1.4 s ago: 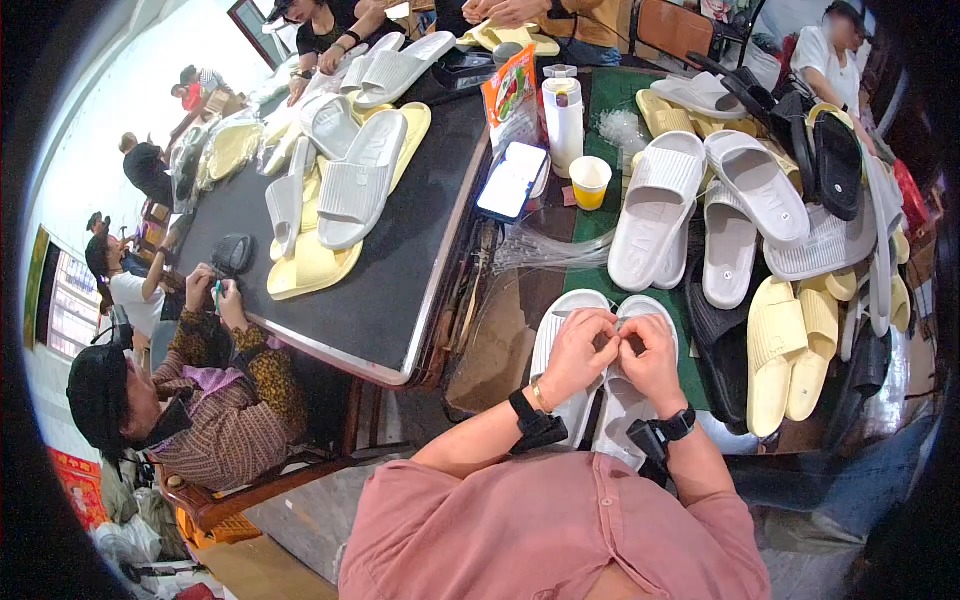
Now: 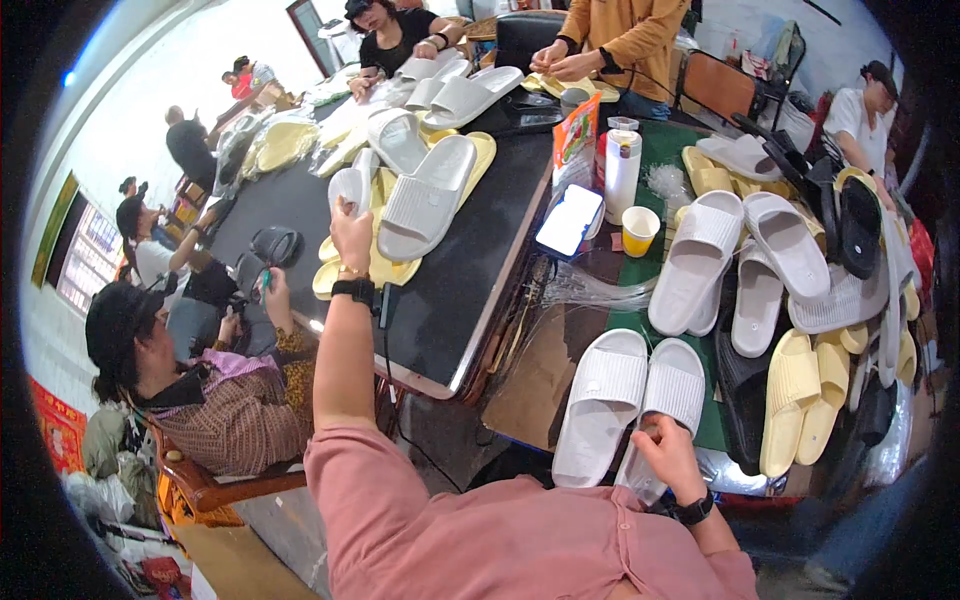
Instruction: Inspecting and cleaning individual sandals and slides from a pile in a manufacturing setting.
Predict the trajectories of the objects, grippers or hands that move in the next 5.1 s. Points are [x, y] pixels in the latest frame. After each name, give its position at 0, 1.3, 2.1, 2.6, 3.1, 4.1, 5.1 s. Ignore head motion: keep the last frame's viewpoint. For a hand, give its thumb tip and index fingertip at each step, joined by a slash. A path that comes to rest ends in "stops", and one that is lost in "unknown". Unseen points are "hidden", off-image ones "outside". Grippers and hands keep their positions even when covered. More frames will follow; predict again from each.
pair of light gray slides: [630, 412] [911, 303] [900, 367] stops
pair of light gray slides: [402, 195] [410, 167] [670, 407] [644, 426] [637, 390] [634, 383] [620, 401]
left hand: [364, 213]/[337, 197] [323, 203]/[313, 187] [576, 363]/[604, 361] [579, 387]/[606, 383] [576, 329]/[590, 280] [577, 384]/[586, 344] [556, 384]/[577, 360]
right hand: [634, 435]/[647, 424] [934, 330]/[932, 329] [905, 352]/[917, 342] [670, 372]/[661, 348] [652, 405]/[653, 375] [638, 411]/[657, 384] [661, 420]/[679, 391]

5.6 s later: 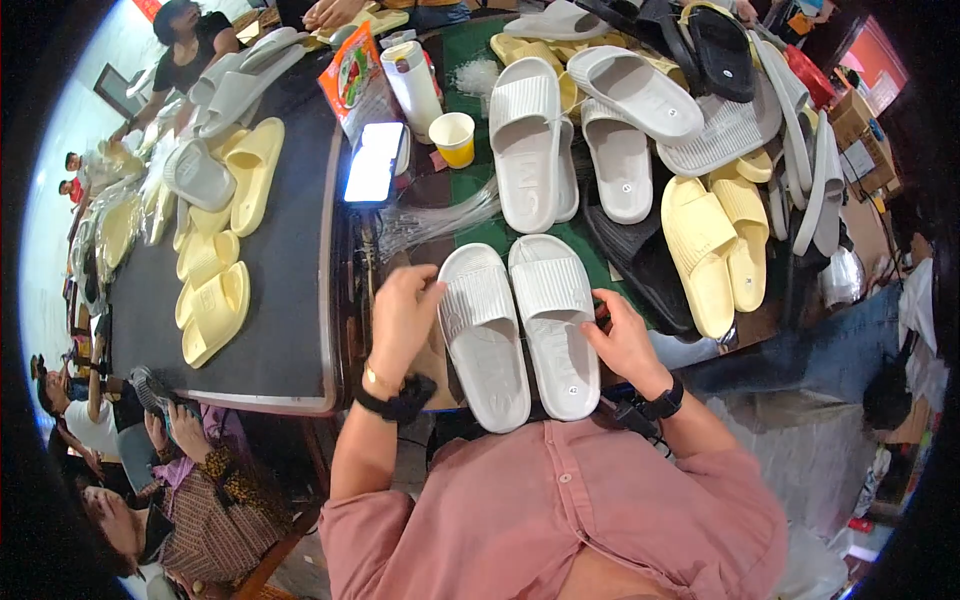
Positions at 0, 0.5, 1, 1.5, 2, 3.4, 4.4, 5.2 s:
left hand: [440, 290]/[431, 272] [412, 263]/[402, 262] [400, 259]/[396, 261] [371, 250]/[370, 254] [495, 280]/[485, 284] [460, 231]/[458, 202] [495, 383]/[503, 375] [530, 395]/[531, 392]
right hand: [587, 327]/[597, 295] [578, 329]/[590, 299] [575, 329]/[587, 297] [602, 309]/[604, 285] [506, 290]/[484, 265] [500, 461]/[492, 459] [578, 306]/[556, 312] [591, 284]/[571, 291]

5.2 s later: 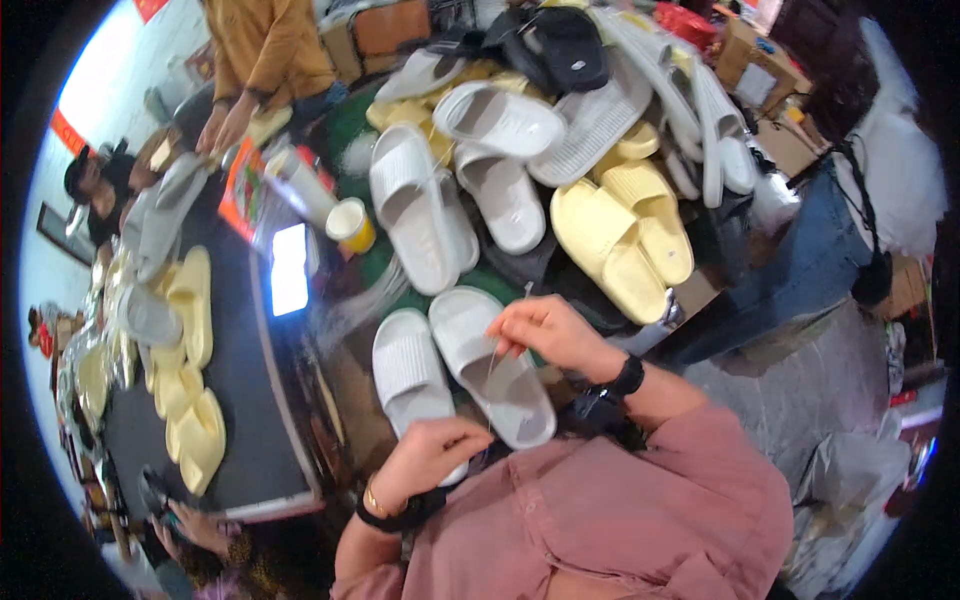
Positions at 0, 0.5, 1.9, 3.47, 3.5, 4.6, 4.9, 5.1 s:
thin clear plastic tie: [494, 357] [507, 364] [492, 468] [447, 371] [445, 366] [430, 322] stops
left hand: [482, 440]/[484, 436] [500, 453]/[503, 448] [472, 493]/[464, 493] [405, 393]/[400, 385] [395, 387]/[389, 379] [429, 336]/[425, 334] stops
right hand: [503, 323]/[489, 334] [512, 314]/[497, 328] [520, 467]/[520, 459] [504, 361]/[489, 350] [506, 353]/[492, 342] [436, 319]/[435, 315] stops

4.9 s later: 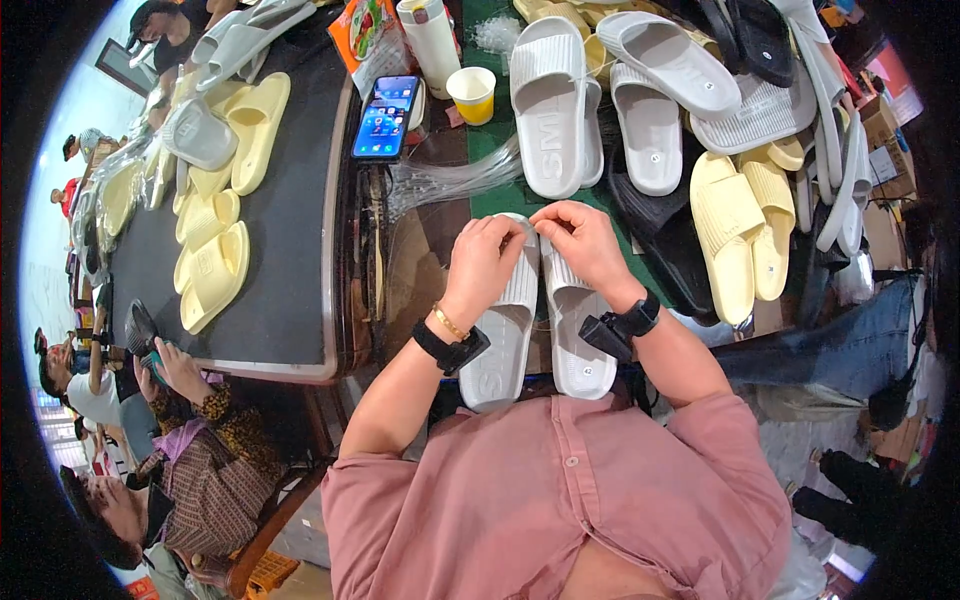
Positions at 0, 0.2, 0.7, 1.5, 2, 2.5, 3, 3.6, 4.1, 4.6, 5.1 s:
thin clear plastic tie: [530, 225] [530, 225] [539, 228] [537, 231] [539, 231] [516, 239] stops
right hand: [541, 225]/[539, 220] [540, 229]/[538, 224] [547, 225]/[548, 224] [548, 234]/[551, 233] [548, 230]/[550, 230] [526, 245]/[527, 241] stops

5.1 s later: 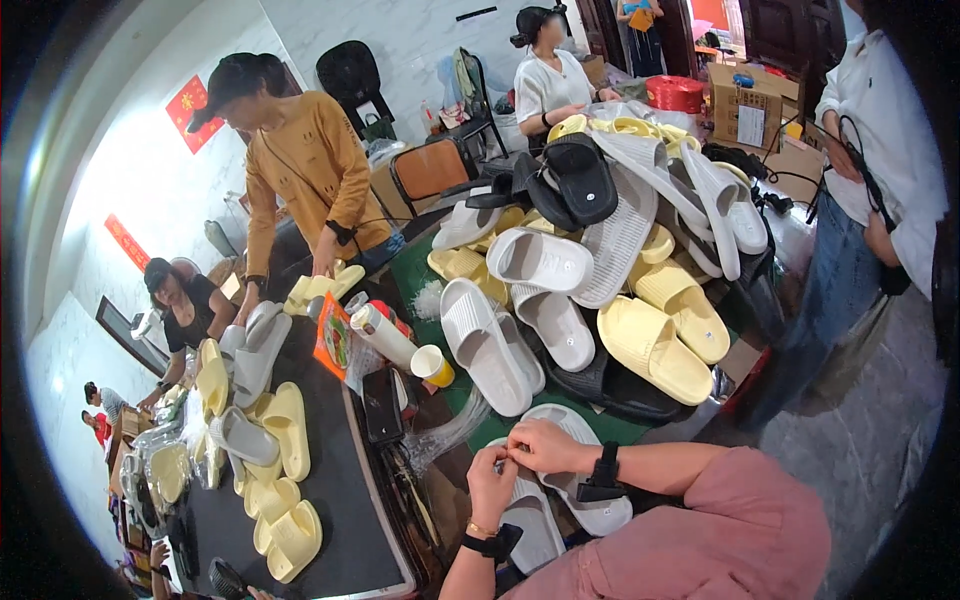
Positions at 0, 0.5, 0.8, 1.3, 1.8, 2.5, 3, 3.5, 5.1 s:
pair of light gray slides: [552, 487] [552, 487] [552, 487] [552, 487] [552, 487] [542, 479] [530, 444] [655, 293] [662, 304]
pair of yellow slides: [286, 525] [286, 525] [286, 525] [286, 525] [286, 525] [289, 523] [336, 511] [472, 474] [530, 490]
left hand: [511, 458]/[505, 454] [510, 458]/[506, 453] [505, 455]/[501, 452] [505, 456]/[503, 452] [384, 472]/[370, 459] [283, 530]/[275, 518] [326, 524]/[317, 514] [459, 497]/[453, 481] [450, 479]/[436, 472]
right hand: [513, 452]/[516, 449] [513, 454]/[517, 450] [513, 449]/[518, 446] [514, 453]/[516, 447] [542, 442]/[539, 436] [536, 490]/[563, 482] [562, 457]/[583, 447] [668, 287]/[682, 284] [580, 454]/[568, 431]

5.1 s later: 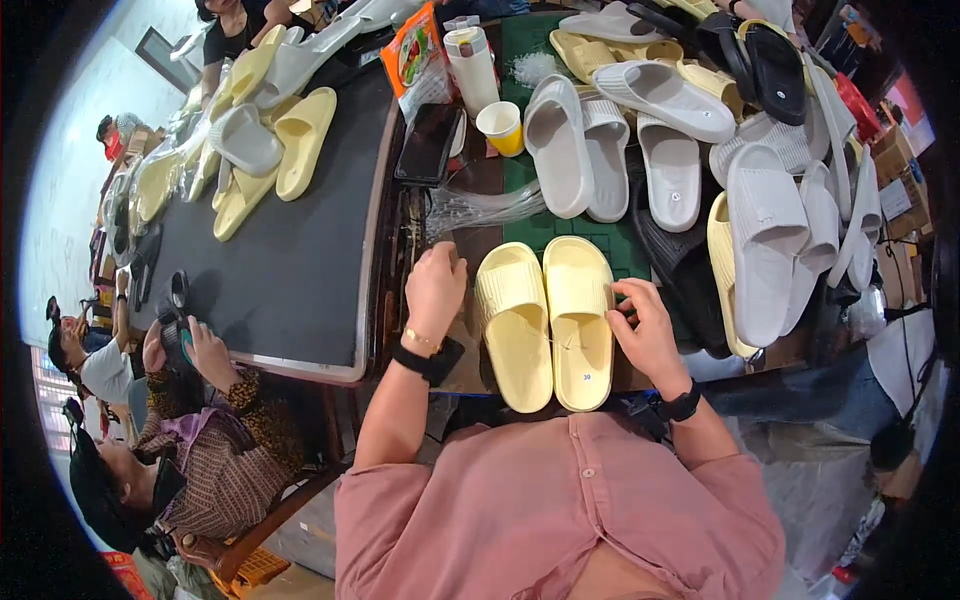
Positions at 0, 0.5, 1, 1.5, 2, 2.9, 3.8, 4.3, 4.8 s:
thin clear plastic tie: hidden [455, 245] [456, 278] [552, 345] [566, 354] [562, 377] [563, 355] [563, 339] [544, 363]
left hand: [460, 261]/[448, 246] [453, 251]/[447, 250] [444, 280]/[445, 280] [521, 359]/[516, 356] [517, 378]/[515, 373] [526, 436]/[511, 431] [531, 422]/[516, 421] [537, 341]/[522, 347] [516, 377]/[504, 378]
right hand: [612, 316]/[616, 285] [618, 311]/[622, 287] [638, 303]/[644, 270] [587, 364]/[580, 347] [621, 370]/[620, 362] [592, 395]/[593, 387] [592, 380]/[595, 376] [600, 357]/[591, 340] [584, 379]/[574, 363]

